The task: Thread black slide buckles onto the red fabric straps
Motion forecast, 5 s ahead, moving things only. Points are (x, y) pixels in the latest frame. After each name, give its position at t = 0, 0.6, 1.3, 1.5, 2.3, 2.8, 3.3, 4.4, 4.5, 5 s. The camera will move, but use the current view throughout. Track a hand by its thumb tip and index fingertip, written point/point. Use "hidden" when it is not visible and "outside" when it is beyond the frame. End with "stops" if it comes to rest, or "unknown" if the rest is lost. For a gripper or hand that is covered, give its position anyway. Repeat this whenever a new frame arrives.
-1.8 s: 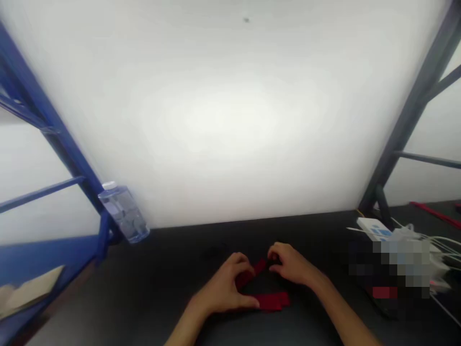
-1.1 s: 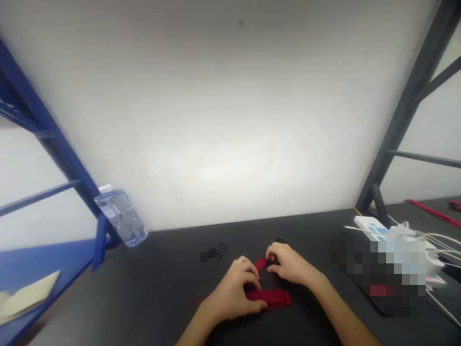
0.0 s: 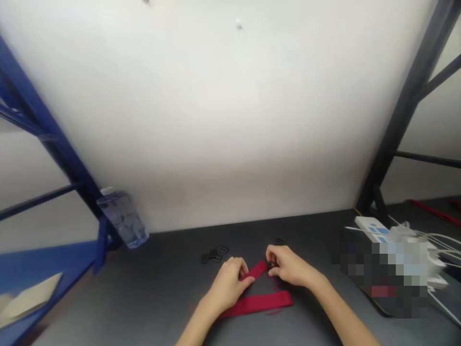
red fabric strap: (252, 274) (242, 268) (249, 270) (249, 271) (256, 270) (246, 268) (246, 252) (255, 254) stops
black rectangular loop buckle: (272, 263) (263, 256) (259, 259) (258, 260) (255, 265) (252, 260) hidden hidden hidden hidden
black slide buckle: (223, 249) (223, 249) (223, 249) (223, 249) (223, 249) (223, 249) hidden (223, 242) (227, 241) (238, 250)
left hand: (252, 278)/(247, 277) (248, 265)/(250, 264) (253, 265)/(255, 270) (253, 264)/(255, 273) (253, 270)/(254, 278) (251, 265)/(251, 265) (240, 259)/(239, 251) (228, 245)/(226, 246) (232, 242)/(231, 242) (239, 248)/(242, 247)
right hand: (273, 274)/(271, 264) (263, 253)/(263, 250) (259, 256)/(259, 255) (259, 258)/(259, 256) (255, 264)/(260, 261) (255, 252)/(257, 255) (263, 235)/(260, 229) (250, 259)/(248, 261) (250, 257)/(247, 259) (252, 253)/(249, 258)

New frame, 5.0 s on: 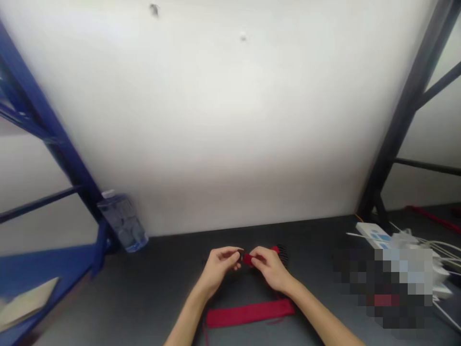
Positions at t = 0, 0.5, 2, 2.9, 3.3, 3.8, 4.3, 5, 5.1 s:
red fabric strap: (258, 257) (259, 259) (248, 259) (250, 257) (248, 257) (246, 255) (245, 255) (256, 256) (256, 256)
black slide buckle: (241, 256) (241, 257) (243, 259) (247, 258) (252, 259) (254, 255) (255, 255) (248, 257) (247, 257)
left hand: (241, 254)/(245, 252) (241, 255)/(244, 253) (246, 255)/(246, 256) (246, 256)/(246, 258) (241, 254)/(239, 255) (233, 251)/(231, 253) (227, 251)/(227, 253) (252, 264)/(250, 252) (253, 264)/(250, 255)
right hand: (254, 258)/(251, 264) (253, 261)/(252, 267) (251, 259)/(254, 258) (249, 268)/(252, 257) (255, 267)/(251, 256) (259, 262)/(252, 252) (259, 263)/(254, 251) (271, 249)/(267, 245) (271, 250)/(267, 245)

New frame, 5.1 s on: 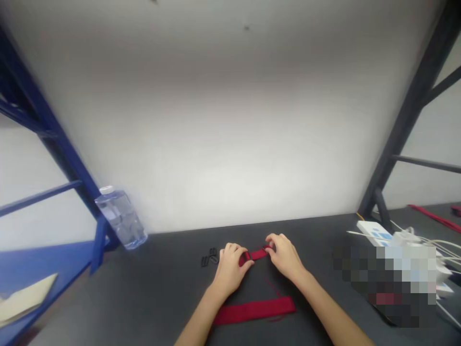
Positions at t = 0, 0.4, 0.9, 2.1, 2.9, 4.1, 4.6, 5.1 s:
red fabric strap: (256, 255) (247, 257) (252, 261) (255, 256) (253, 253) (250, 256) (247, 259) (248, 260)
left hand: (252, 262)/(250, 253) (250, 270)/(245, 268) (248, 264)/(247, 273) (252, 259)/(254, 251) (254, 260)/(255, 252) (254, 263)/(249, 253) (255, 267)/(252, 254) (256, 268)/(254, 256)
right hand: (271, 249)/(267, 244) (262, 260)/(259, 258) (258, 255)/(261, 264) (257, 250)/(262, 263) (256, 254)/(261, 262) (258, 248)/(257, 246) (255, 256)/(260, 259) (254, 258)/(259, 253)

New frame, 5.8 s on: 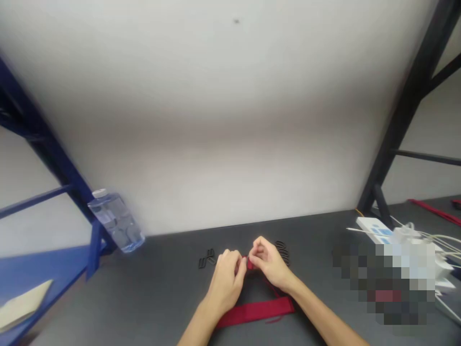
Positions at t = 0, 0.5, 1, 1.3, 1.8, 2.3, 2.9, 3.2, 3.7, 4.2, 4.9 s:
red fabric strap: (249, 263) (247, 259) (243, 257) (241, 259) (239, 261) (243, 270) (245, 270) (239, 272) stops
red fabric strap: hidden hidden hidden hidden hidden hidden hidden (256, 309) (256, 309) (257, 306) (243, 276)
black rectangular loop buckle: hidden hidden (257, 255) (257, 252) (256, 259) (259, 266) (261, 266) (261, 266) (261, 266) (261, 266) hidden
black slide buckle: hidden (248, 259) (249, 257) (245, 258) (242, 261) (245, 270) (247, 269) (246, 269) (245, 269) (245, 269) hidden
black rectangular loop buckle: hidden hidden hidden hidden hidden hidden (280, 247) (281, 256) (280, 260) (279, 263) (268, 257)
left hand: (244, 260)/(244, 272) (243, 256)/(243, 267) (239, 252)/(240, 264) (238, 253)/(234, 252) (232, 258)/(227, 239) (238, 267)/(245, 269) (244, 269)/(246, 270) (278, 328)/(271, 300) (278, 332)/(272, 307) (271, 320)/(271, 309) (255, 275)/(255, 264)
right hand: (248, 257)/(255, 253) (245, 265)/(242, 254) (247, 266)/(249, 255) (253, 259)/(252, 247) (255, 255)/(262, 249) (262, 263)/(258, 260) (282, 243)/(281, 243) (280, 261)/(281, 258) (282, 272)/(281, 266) (281, 276)/(279, 268) (266, 254)/(267, 253)

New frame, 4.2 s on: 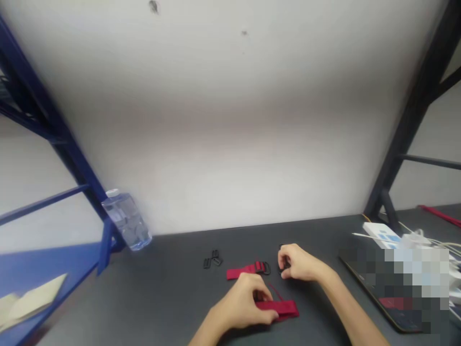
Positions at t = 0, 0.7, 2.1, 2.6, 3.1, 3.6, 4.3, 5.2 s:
red fabric strap: (261, 307) (249, 276) (249, 279) (252, 276) (253, 264) (257, 265) (259, 263) (257, 258)
black rectangular loop buckle: (284, 265) (273, 258) (256, 267) hidden hidden hidden hidden hidden
left hand: (275, 321)/(275, 310) (260, 276)/(260, 265) (256, 268)/(256, 271) (255, 271)/(248, 259) (255, 268)/(248, 253) (256, 271)/(250, 258) (221, 263)/(222, 252) (223, 264)/(219, 259)
right hand: (286, 278)/(284, 271) (271, 255)/(272, 254) (255, 261)/(259, 265) (259, 252)/(259, 259) (271, 241)/(275, 245) (264, 256)/(259, 251) (264, 257)/(262, 258) (260, 260)/(262, 259)

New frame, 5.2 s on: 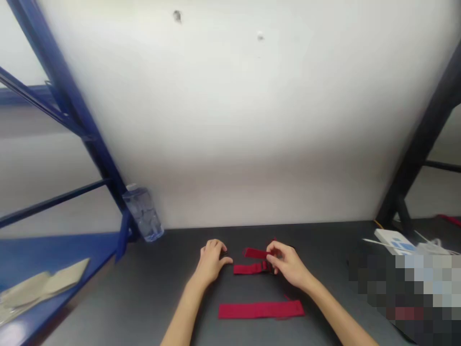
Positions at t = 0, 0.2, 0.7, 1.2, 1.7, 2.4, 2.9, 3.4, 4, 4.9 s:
red fabric strap: (264, 255) (265, 254) (263, 254) (263, 254) (263, 253) (262, 256) (256, 262) (256, 261) stops
black slide buckle: hidden hidden (230, 257) (234, 256) (246, 253) (246, 254) hidden hidden (254, 252) hidden
left hand: (231, 259)/(227, 254) (228, 256)/(227, 253) (232, 260)/(235, 258) (233, 259)/(237, 255) (245, 252)/(244, 248) (245, 250)/(245, 248) (257, 259)/(255, 255) (258, 257)/(256, 254) (254, 254)/(252, 250) (254, 255)/(252, 251)
right hand: (267, 256)/(269, 256) (267, 255)/(269, 256) (267, 255)/(268, 255) (266, 254)/(268, 255) (267, 251)/(268, 258) (265, 256)/(268, 263) (263, 259)/(264, 259) (260, 263)/(258, 259) (265, 257)/(272, 257) (266, 262)/(267, 257)

